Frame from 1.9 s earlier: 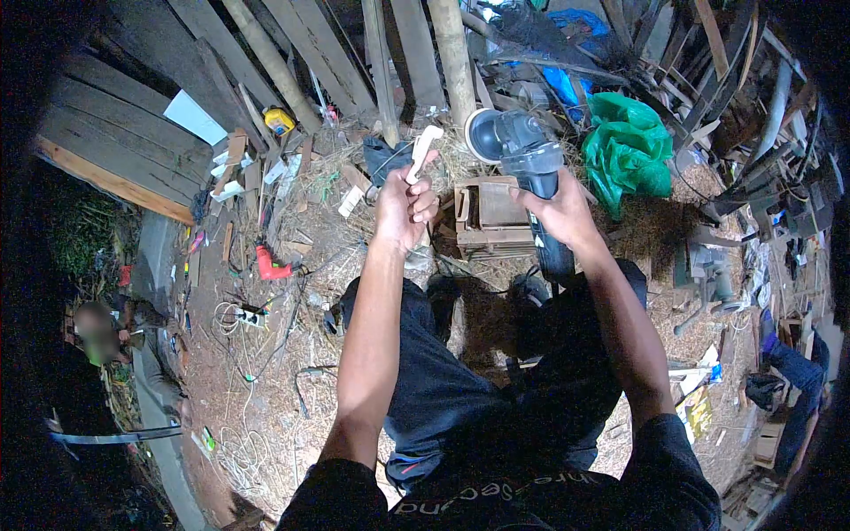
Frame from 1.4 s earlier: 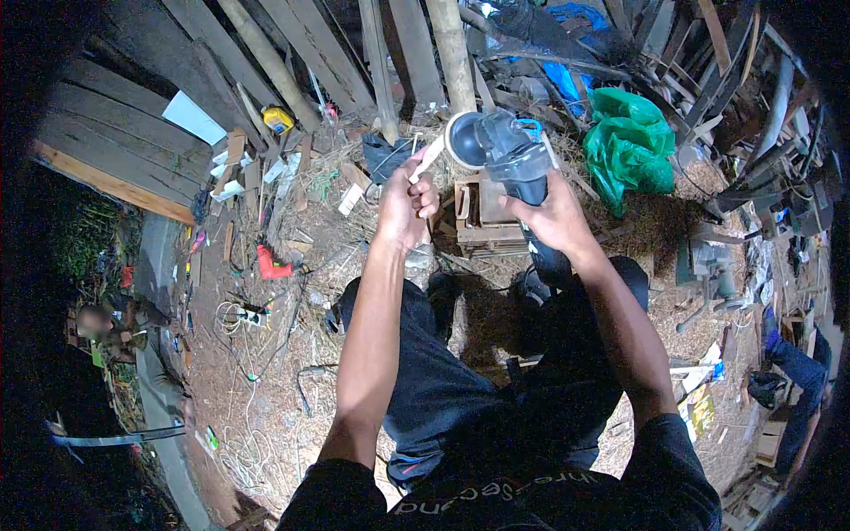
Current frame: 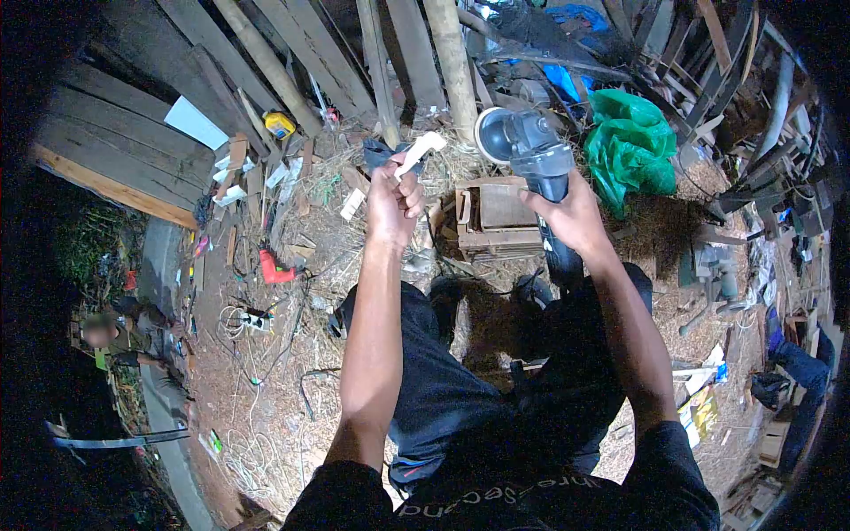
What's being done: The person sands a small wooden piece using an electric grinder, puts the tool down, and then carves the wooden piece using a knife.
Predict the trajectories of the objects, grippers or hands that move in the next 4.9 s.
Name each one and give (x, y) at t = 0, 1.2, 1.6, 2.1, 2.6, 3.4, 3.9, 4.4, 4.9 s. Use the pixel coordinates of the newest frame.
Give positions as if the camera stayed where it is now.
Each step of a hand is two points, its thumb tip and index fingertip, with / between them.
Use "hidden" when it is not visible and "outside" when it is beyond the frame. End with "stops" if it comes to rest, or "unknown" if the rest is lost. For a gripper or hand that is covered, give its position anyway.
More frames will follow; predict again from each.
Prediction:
electric angle grinder: (542, 169) (538, 167) (532, 171) (533, 172) (525, 177) (512, 183) stops
small pale wooden piece: (416, 153) (410, 138) (434, 159) (446, 160) (443, 163) (437, 170) (437, 170) (437, 164) (435, 162)
left hand: (390, 164)/(405, 158) (394, 161)/(415, 161) (414, 166)/(423, 167) (426, 174)/(429, 171) (428, 171)/(432, 169) (427, 169)/(430, 164) (430, 170)/(432, 166) (424, 171)/(428, 166) (422, 170)/(424, 165)
right hand: (527, 194)/(545, 171) (522, 195)/(539, 172) (520, 199)/(539, 175) (519, 201)/(539, 174) (510, 209)/(533, 178) (501, 213)/(523, 180) (504, 214)/(522, 185) (504, 212)/(525, 181) (505, 212)/(526, 179)

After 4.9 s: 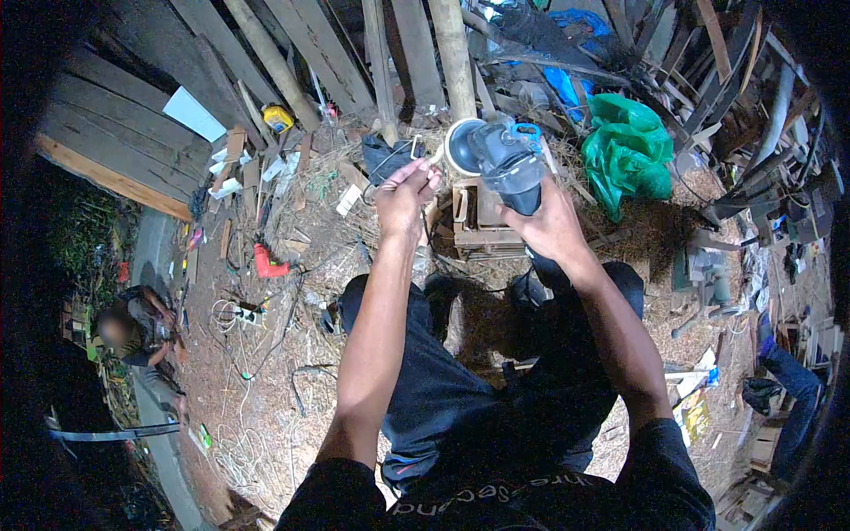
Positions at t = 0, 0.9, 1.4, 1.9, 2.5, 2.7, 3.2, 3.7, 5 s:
electric angle grinder: (514, 179) (518, 177) (520, 173) (526, 171) (526, 171) (524, 170) (526, 168) (532, 165) (522, 178)
right hand: (505, 209)/(526, 177) (510, 205)/(529, 176) (506, 200)/(526, 173) (508, 197)/(530, 174) (512, 198)/(531, 168) (510, 200)/(530, 173) (509, 196)/(528, 168) (513, 192)/(535, 167) (511, 210)/(527, 180)

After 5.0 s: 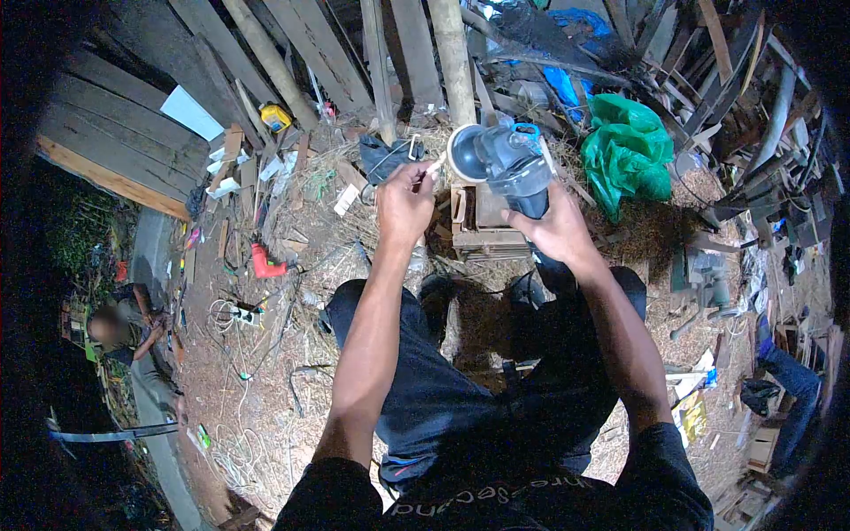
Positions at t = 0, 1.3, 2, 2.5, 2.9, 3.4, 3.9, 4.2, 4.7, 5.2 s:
electric angle grinder: (522, 182) (518, 181) (517, 182) (539, 169) (537, 170) (535, 172) (530, 175) (514, 184) (532, 173) (527, 177)
small pale wooden piece: (437, 165) (428, 156) (427, 155) (414, 140) (433, 150) (423, 160) (433, 152) stops
left hand: (427, 178)/(426, 162) (412, 174)/(412, 168) (415, 170)/(415, 164) (412, 165)/(404, 165) (407, 163)/(415, 165) (415, 170)/(423, 164) (429, 169)/(434, 161) (435, 169)/(437, 156) (426, 175)/(430, 155) (420, 169)/(429, 157)
right hand: (510, 214)/(527, 183) (503, 213)/(519, 186) (504, 214)/(518, 185) (521, 196)/(534, 177) (521, 198)/(533, 180) (517, 199)/(534, 174) (516, 204)/(532, 176) (505, 217)/(522, 184) (516, 201)/(534, 175) (513, 206)/(530, 180)

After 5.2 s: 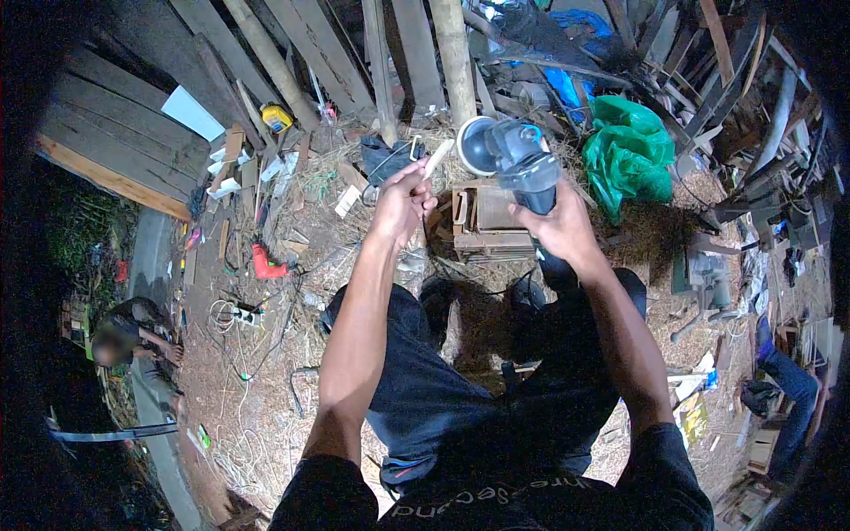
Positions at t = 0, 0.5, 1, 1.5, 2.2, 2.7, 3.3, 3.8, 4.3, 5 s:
electric angle grinder: (530, 179) (512, 189) (511, 191) (526, 182) (517, 188) (519, 187) (518, 183) (520, 179) stops
small pale wooden piece: (437, 158) (434, 172) (427, 165) (424, 151) (432, 152) (435, 152) (435, 160) (431, 152) (428, 151) (420, 149)
left hand: (422, 170)/(431, 159) (428, 174)/(436, 162) (420, 170)/(427, 159) (413, 168)/(421, 154) (424, 163)/(430, 150) (425, 162)/(429, 147) (428, 167)/(433, 157) (416, 168)/(425, 160) (413, 167)/(419, 153) (415, 170)/(413, 154)
right hand: (515, 208)/(532, 182) (502, 219)/(521, 186) (501, 224)/(517, 192) (511, 212)/(528, 180) (506, 220)/(520, 187) (506, 221)/(524, 188) (504, 215)/(521, 183) (504, 212)/(520, 182) (503, 212)/(519, 178) (508, 205)/(527, 175)

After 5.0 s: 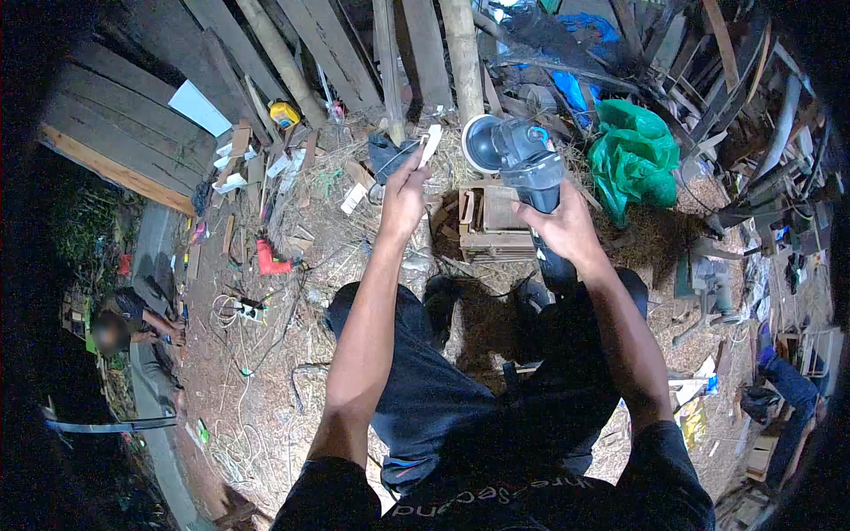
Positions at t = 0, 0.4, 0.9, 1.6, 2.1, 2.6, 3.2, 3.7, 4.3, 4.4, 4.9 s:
small pale wooden piece: (430, 146) (437, 147) (445, 156) (453, 164) (447, 160) (444, 160) (444, 155) (446, 162) (442, 166) (443, 163) (438, 160)
left hand: (425, 167)/(423, 152) (444, 174)/(440, 146) (447, 180)/(437, 149) (448, 190)/(446, 162) (449, 184)/(446, 157) (445, 182)/(450, 159) (442, 182)/(443, 161) (446, 189)/(447, 164) (444, 192)/(442, 165) (440, 194)/(440, 167) (431, 191)/(434, 164)

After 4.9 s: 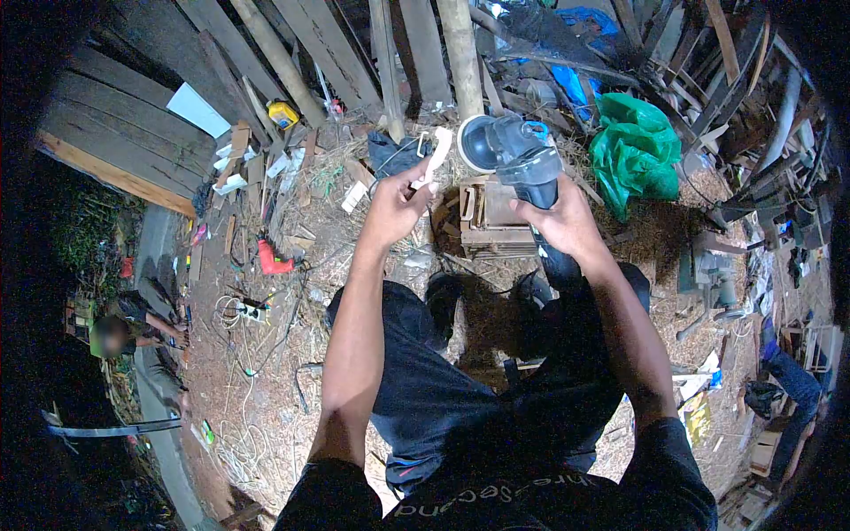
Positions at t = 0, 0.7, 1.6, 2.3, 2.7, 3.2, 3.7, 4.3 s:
small pale wooden piece: (437, 157) (425, 148) (419, 149) (431, 156) (428, 143) stops
left hand: (430, 189)/(432, 160) (419, 174)/(422, 153) (404, 168)/(415, 153) (413, 153)/(429, 153) (408, 155)/(421, 150) stops

